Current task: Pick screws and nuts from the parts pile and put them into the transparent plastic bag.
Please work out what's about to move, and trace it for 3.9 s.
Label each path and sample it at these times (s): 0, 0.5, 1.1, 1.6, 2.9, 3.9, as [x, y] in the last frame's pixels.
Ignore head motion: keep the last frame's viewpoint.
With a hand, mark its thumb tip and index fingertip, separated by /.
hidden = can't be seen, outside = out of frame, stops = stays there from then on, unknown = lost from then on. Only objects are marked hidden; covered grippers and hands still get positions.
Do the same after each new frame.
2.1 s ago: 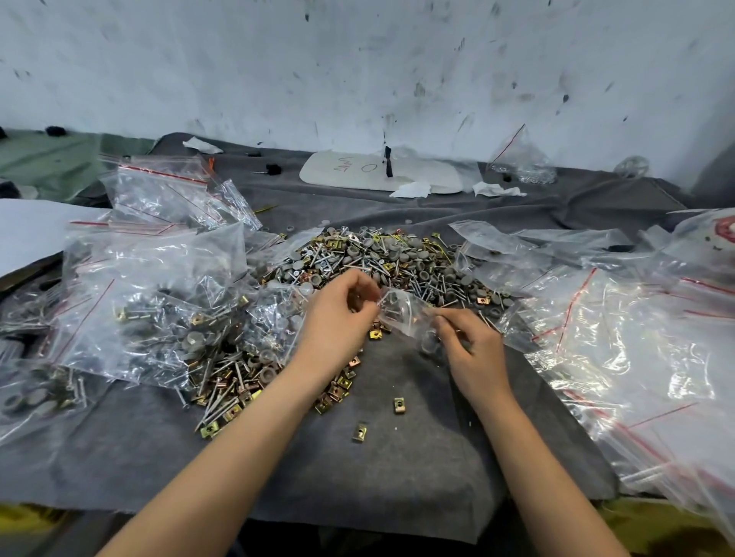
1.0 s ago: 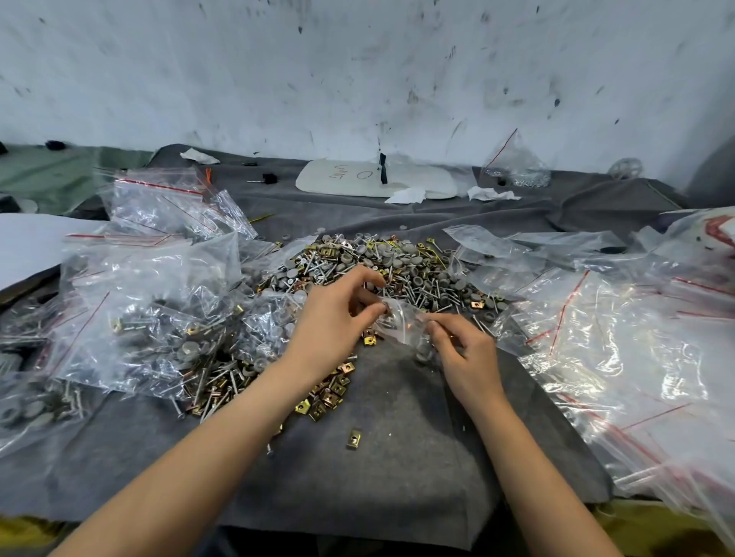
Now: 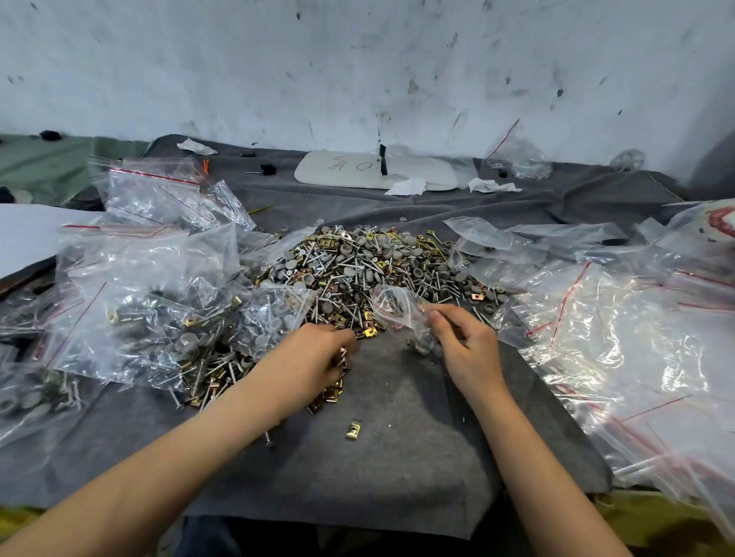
brass square clip nut: hidden hidden hidden [409, 333] [427, 335] [424, 331]
left hand: [338, 365]/[352, 352] [347, 361]/[353, 347] [357, 322]/[379, 319] [413, 343]/[415, 324] [354, 305]/[355, 289] [417, 343]/[422, 324]
right hand: [432, 314]/[421, 307] [432, 313]/[421, 306] [435, 317]/[428, 300] [421, 329]/[415, 336] [428, 333]/[428, 342] [426, 327]/[424, 334]

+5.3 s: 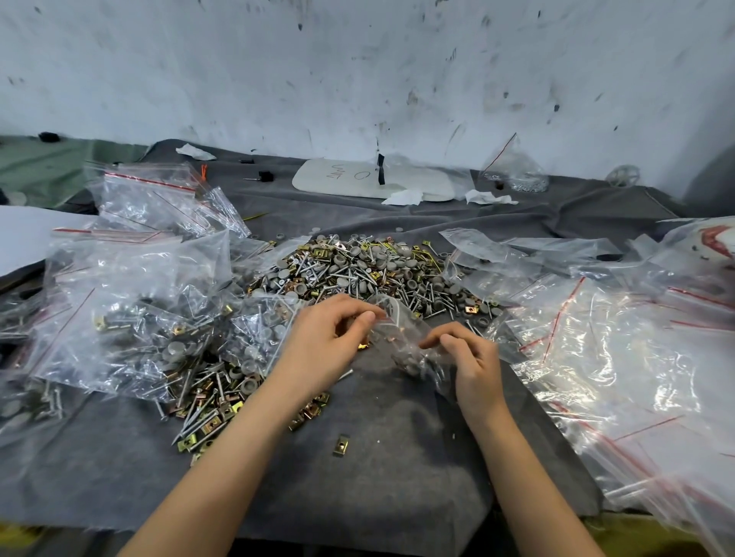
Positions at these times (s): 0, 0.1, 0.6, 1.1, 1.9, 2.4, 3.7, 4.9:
clear zip bag with screws, caps and nuts: [409, 345] [408, 345] [408, 347] [412, 351] [408, 350] [412, 307] [404, 350] [417, 323]
left hand: [370, 311]/[387, 307] [354, 307]/[371, 290] [340, 357]/[342, 349] [386, 309]/[386, 310] [359, 321]/[381, 320] [405, 264]/[416, 257] [370, 338]/[378, 339] [350, 348]/[362, 337]
right hand: [441, 338]/[420, 347] [441, 336]/[421, 347] [439, 334]/[419, 349] [441, 333]/[420, 351] [444, 331]/[421, 347] [440, 334]/[442, 329] [435, 333]/[428, 318] [440, 329]/[437, 330]

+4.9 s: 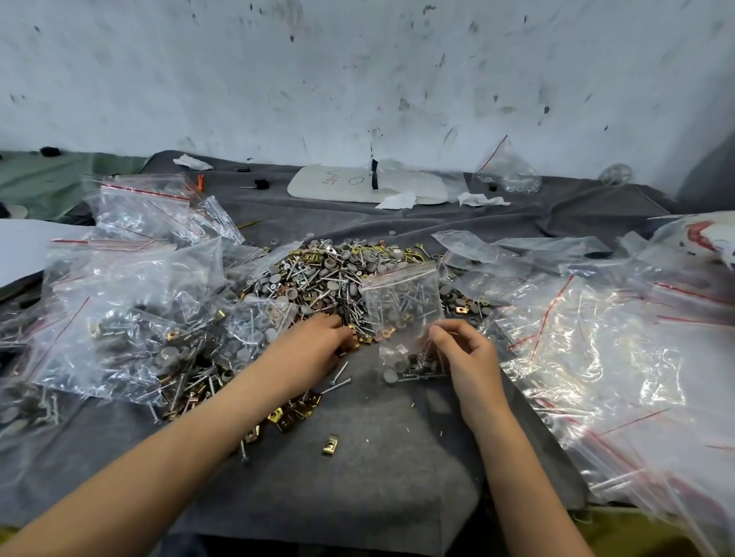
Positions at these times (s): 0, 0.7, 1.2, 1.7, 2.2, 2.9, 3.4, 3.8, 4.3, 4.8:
clear zip bag with screws, caps and nuts: [405, 324] [403, 327] [402, 329] [401, 330] [409, 352] [410, 353] [408, 360] [406, 369] [407, 364] [416, 345]
brass square clip nut: hidden [362, 258] [380, 267] hidden hidden hidden hidden hidden hidden hidden
left hand: [342, 350]/[353, 339] [355, 259]/[367, 249] [385, 276]/[392, 264] [385, 289]/[388, 285] [414, 328]/[415, 330] [410, 325]/[418, 330] [413, 325]/[410, 326] [426, 341]/[416, 336] [420, 330]/[414, 332] [424, 325]/[404, 319]
right hand: [428, 329]/[425, 330] [428, 330]/[425, 332] [425, 332]/[422, 335] [423, 332]/[420, 336] [412, 338]/[414, 333] [414, 339]/[411, 339] [413, 337]/[412, 349] [413, 355]/[411, 362] [413, 348]/[409, 360] [445, 322]/[416, 305]

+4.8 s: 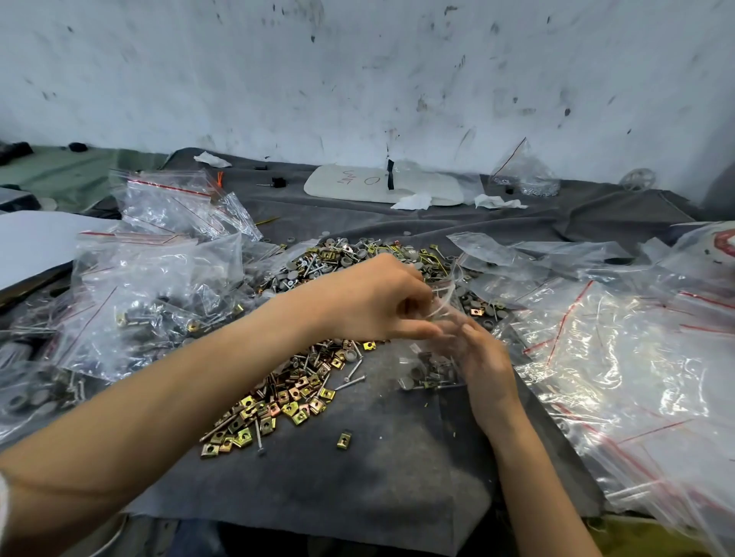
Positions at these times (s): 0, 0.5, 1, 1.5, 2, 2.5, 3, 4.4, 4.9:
clear zip bag with screws, caps and nuts: [431, 345] [411, 324] [397, 323] [396, 335] [392, 338] [395, 342] [393, 349] stops
left hand: [440, 325]/[420, 318] [417, 266]/[415, 269] [396, 285]/[392, 282] [375, 294]/[372, 260] [365, 304]/[370, 304] [368, 307]/[370, 312] [391, 308]/[391, 313] [383, 313]/[376, 315] [381, 308]/[373, 313]
right hand: [461, 323]/[432, 305] [463, 316]/[443, 313] [429, 341]/[419, 341] [423, 288]/[418, 284] [429, 302]/[425, 296] [435, 305]/[431, 300] [395, 312]/[391, 306] [417, 320]/[420, 315] [426, 317]/[437, 323]

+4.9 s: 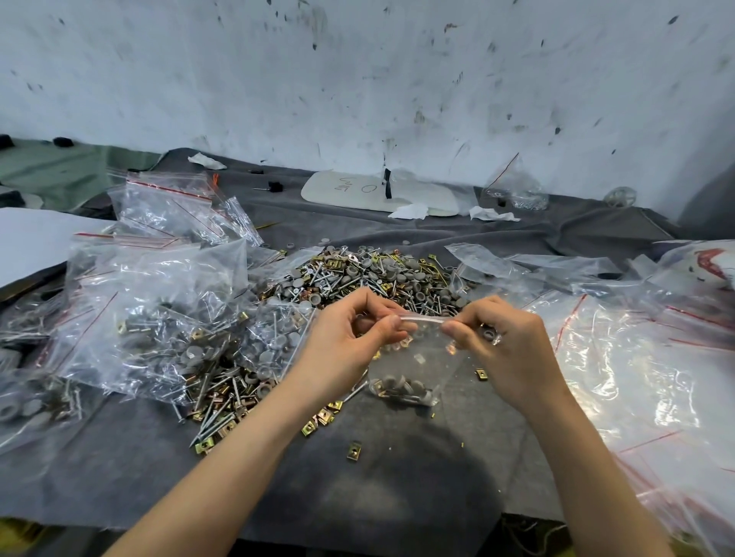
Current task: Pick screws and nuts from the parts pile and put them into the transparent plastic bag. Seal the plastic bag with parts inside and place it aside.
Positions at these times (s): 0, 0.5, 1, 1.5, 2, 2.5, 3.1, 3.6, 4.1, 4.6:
clear zip bag with screws, caps and nuts: [411, 361] [409, 369] [410, 365] [191, 181] [151, 268] stops
clear zip bag with red strip: hidden hidden [538, 343] [531, 346] [483, 325] [419, 385] [425, 354] [431, 344] [442, 382] [340, 310]
left hand: [396, 320]/[389, 326] [416, 337]/[415, 336] [405, 323]/[401, 324] [183, 120]/[156, 99] [427, 338]/[400, 280] [403, 339]/[404, 321] [452, 385]/[456, 323] [405, 349]/[413, 331] [425, 356]/[408, 380] [268, 265]/[280, 273]
right hand: [439, 330]/[449, 335] [430, 339]/[432, 344] [446, 337]/[440, 335] [515, 360]/[525, 359] [487, 322]/[491, 293] [454, 352]/[454, 356] [443, 355]/[442, 351] [455, 368]/[466, 381] [467, 321]/[465, 340] [344, 437]/[343, 425]

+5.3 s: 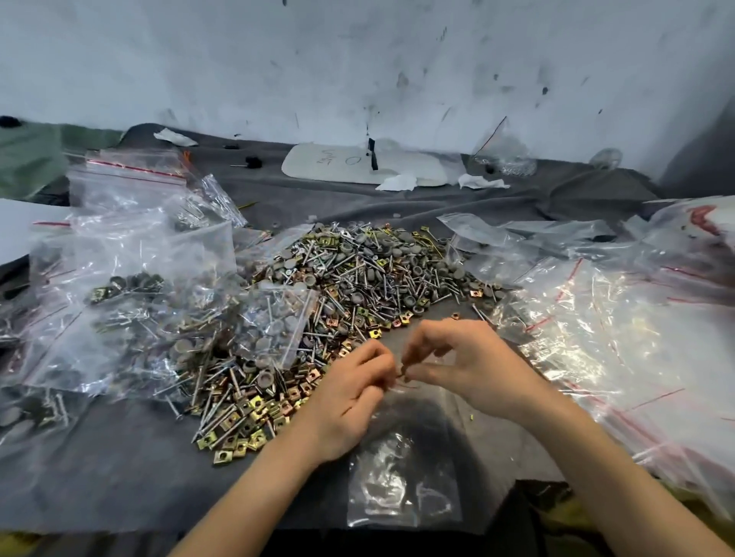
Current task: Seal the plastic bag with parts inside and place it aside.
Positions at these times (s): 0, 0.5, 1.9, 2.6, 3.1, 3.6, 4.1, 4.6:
clear zip bag with red strip: [404, 454] [405, 427] [407, 414] stops
left hand: [384, 380]/[389, 386] [368, 362]/[376, 374] [370, 357]/[376, 367] [373, 361]/[379, 371] stops
right hand: [403, 375]/[401, 366] [406, 316]/[403, 306] [412, 321]/[413, 312] [400, 323]/[401, 311] [389, 304]/[390, 309] [402, 324]/[397, 318] [398, 322]/[395, 316] [408, 301]/[399, 303]

